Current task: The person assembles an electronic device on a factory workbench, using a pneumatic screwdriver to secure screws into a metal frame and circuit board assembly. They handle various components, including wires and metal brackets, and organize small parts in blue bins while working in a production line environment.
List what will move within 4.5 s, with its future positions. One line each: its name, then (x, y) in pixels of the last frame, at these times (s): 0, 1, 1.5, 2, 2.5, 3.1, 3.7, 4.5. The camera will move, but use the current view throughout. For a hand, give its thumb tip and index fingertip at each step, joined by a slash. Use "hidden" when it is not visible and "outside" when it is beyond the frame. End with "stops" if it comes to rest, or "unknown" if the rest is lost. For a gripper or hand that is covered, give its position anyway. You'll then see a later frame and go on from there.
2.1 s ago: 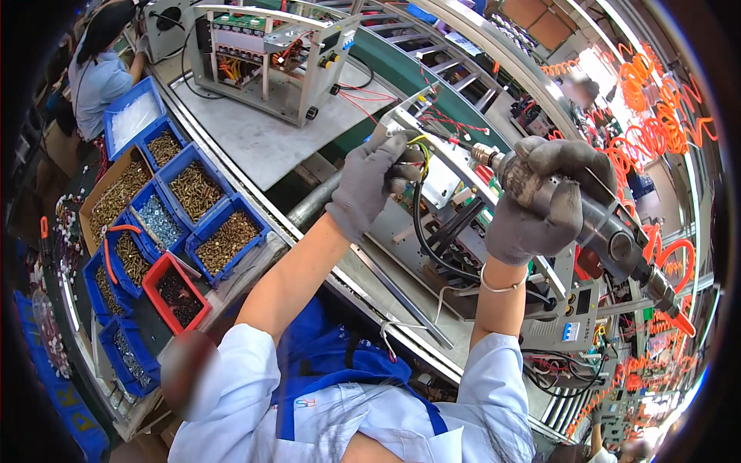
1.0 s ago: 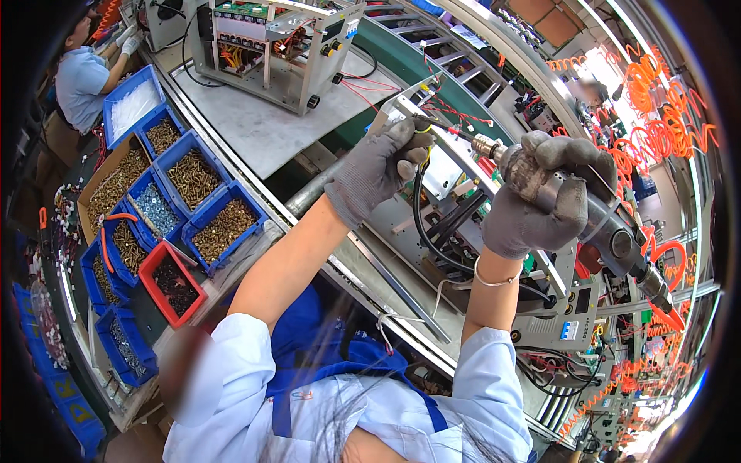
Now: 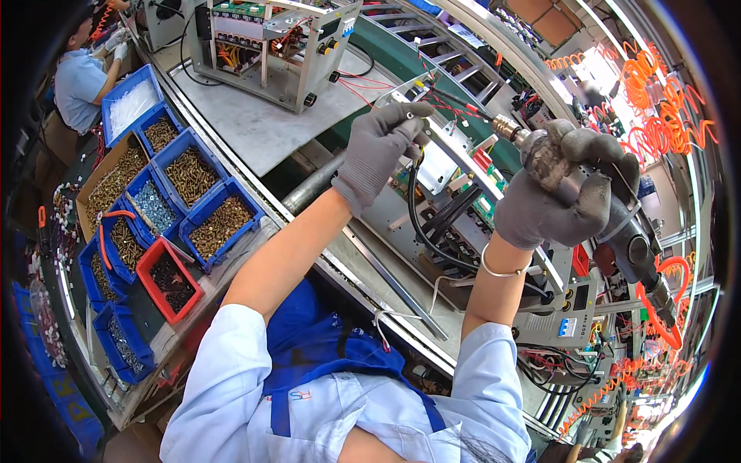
pneumatic screwdriver: (579, 188) (547, 100) (531, 65) (460, 14) (455, 9) outside (486, 280) (536, 323)
left hand: (420, 121)/(427, 114) (401, 110)/(389, 76) (407, 105)/(395, 76) (413, 108)/(410, 103) (413, 107)/(408, 104) (415, 98)/(409, 93) (476, 240)/(509, 229) (335, 150)/(332, 116)
right hand: (596, 180)/(596, 138) (522, 70)/(537, 41) (500, 35)/(504, 17) outside outside outside (551, 324)/(503, 279) (526, 328)/(541, 305)

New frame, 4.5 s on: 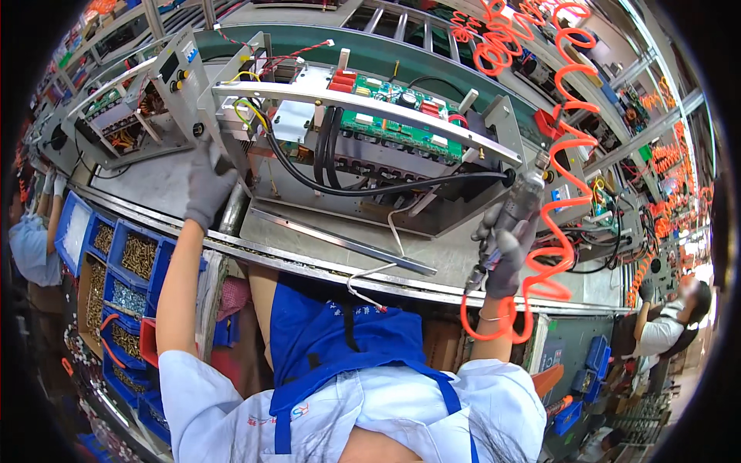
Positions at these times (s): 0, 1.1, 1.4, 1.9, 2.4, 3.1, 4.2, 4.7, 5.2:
pneumatic screwdriver: (515, 218) (511, 256) (494, 293) (486, 280) (489, 270) (483, 277) (479, 280) (483, 286) (366, 261)
left hand: (230, 160)/(209, 134) (131, 300)/(126, 289) (119, 285)/(118, 282) (110, 279)/(109, 274) (138, 228)/(145, 204) (477, 127)/(484, 126) (470, 141)/(477, 137) (458, 87)/(470, 86) (334, 76)/(349, 76)
right hand: (502, 230)/(515, 195) (512, 303)/(499, 252) (483, 332)/(502, 264) (479, 313)/(495, 248) (482, 301)/(496, 238) (472, 307)/(491, 246) (500, 282)/(462, 264) (518, 286)/(473, 264) (371, 284)/(365, 225)

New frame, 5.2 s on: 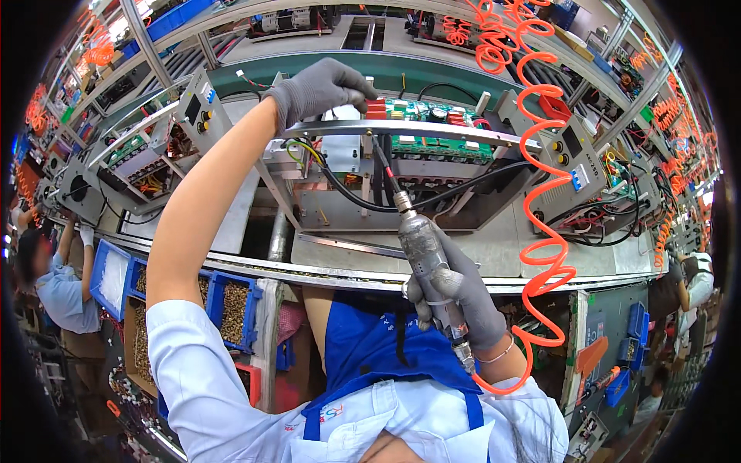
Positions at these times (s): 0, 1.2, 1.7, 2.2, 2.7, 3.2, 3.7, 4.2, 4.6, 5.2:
pneumatic screwdriver: (428, 259) (438, 264) (455, 236) (485, 288) (426, 267) (411, 260) (400, 266) (404, 268) (385, 271) (373, 275)
left hand: (360, 100)/(372, 97) (364, 128)/(374, 113) (365, 118)/(359, 87) (395, 167)/(415, 168) (359, 97)/(370, 93) (368, 123)/(377, 117) (370, 122)/(379, 117) (371, 122)/(380, 116) (370, 121)/(383, 117) (360, 120)/(379, 116)
right hand: (442, 276)/(418, 230) (450, 280)/(431, 233) (467, 220)/(432, 206) (516, 299)/(466, 268) (430, 285)/(419, 231) (418, 272)/(411, 228) (403, 281)/(401, 232) (449, 254)/(386, 243) (424, 261)/(373, 256) (402, 251)/(357, 265)

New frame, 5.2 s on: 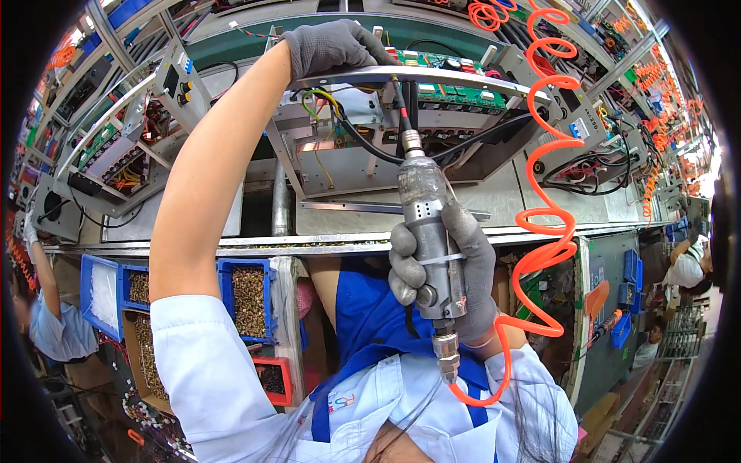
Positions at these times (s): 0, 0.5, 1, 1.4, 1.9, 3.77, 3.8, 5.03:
pneumatic screwdriver: (430, 229) (434, 224) (435, 226) (544, 256) (548, 217) hidden hidden (561, 195)
open metal chassis with green circuit board: (410, 120) (410, 120) (410, 120) (410, 120) (410, 120) (410, 120) (410, 120) (452, 109)
long metal support bar: (391, 208) (391, 208) (391, 208) (391, 208) (398, 212) (298, 113) (306, 109) (335, 158)
left hand: (372, 69)/(390, 66) (365, 69)/(383, 64) (366, 72)/(375, 65) (376, 68)/(389, 35) (395, 218)/(400, 203) (324, 83)/(335, 103) (325, 76)/(336, 97) (378, 138)/(368, 152)
right hand: (457, 200)/(411, 220) (472, 181)/(413, 191) (479, 186)/(418, 200) (557, 234)/(547, 241) (551, 208)/(562, 205) (540, 97)/(528, 86) (573, 70)/(559, 57) (513, 176)/(517, 157)

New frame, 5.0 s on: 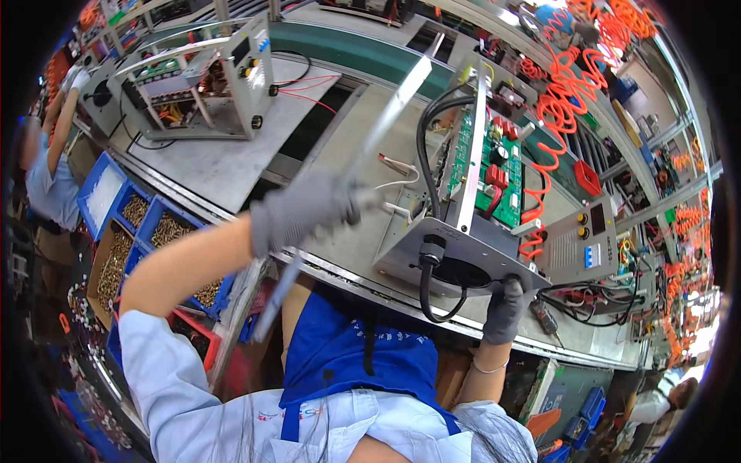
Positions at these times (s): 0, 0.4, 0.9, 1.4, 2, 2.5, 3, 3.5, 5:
open metal chassis with green circuit board: (475, 191) (394, 141) (377, 146) (376, 171) (398, 173) stops
long metal support bar: (338, 191) (265, 146) (249, 122) (226, 71) (423, 203) (480, 105) (469, 171) (375, 167) (344, 128)
left hand: (382, 191)/(373, 198) (274, 112)/(276, 125) (254, 100)/(256, 113) (221, 55)/(236, 63) (438, 209)/(444, 175) outside (379, 141)/(386, 118) (281, 166)/(278, 140) (250, 58)/(213, 51)
right hand: (502, 279)/(516, 262) (313, 209)/(329, 209) (491, 140)/(490, 141) (508, 216)/(515, 210) (517, 144)/(514, 142) (510, 146)/(508, 138) (581, 216)/(584, 195) (603, 198)/(593, 184) (598, 99)/(601, 92)

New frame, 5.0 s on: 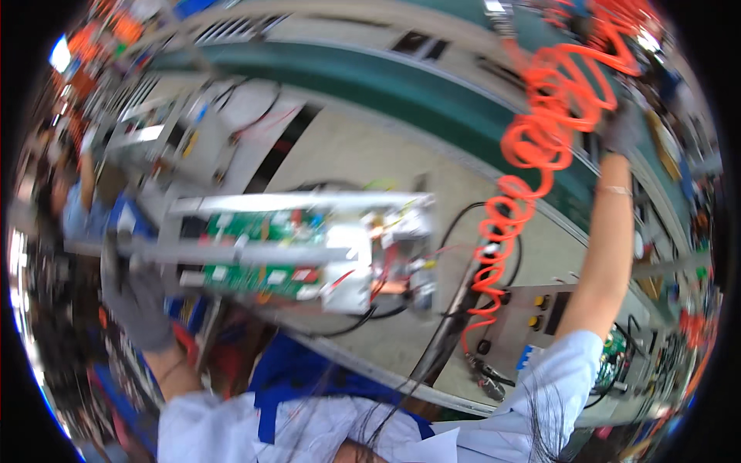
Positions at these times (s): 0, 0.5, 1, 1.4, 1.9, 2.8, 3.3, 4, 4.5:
long metal support bar: (203, 252) (151, 382) (234, 345) (239, 359) (246, 374) (170, 373) (256, 310) (264, 257) (255, 262)
left hand: (118, 257)/(112, 232) (116, 379)/(117, 362) (236, 344)/(227, 334) (237, 343)/(229, 336) (241, 344)/(232, 337) (181, 366)/(175, 355) (206, 311)/(236, 298) (231, 267)/(264, 268) (239, 253)/(274, 271)
right hand: (614, 107)/(619, 97) (317, 383)/(335, 340) (262, 337)/(261, 334) (247, 335)/(245, 334) (243, 344)/(235, 337) (281, 389)/(275, 387) (343, 312)/(326, 308) (363, 256)/(351, 253) (344, 327)/(339, 295)

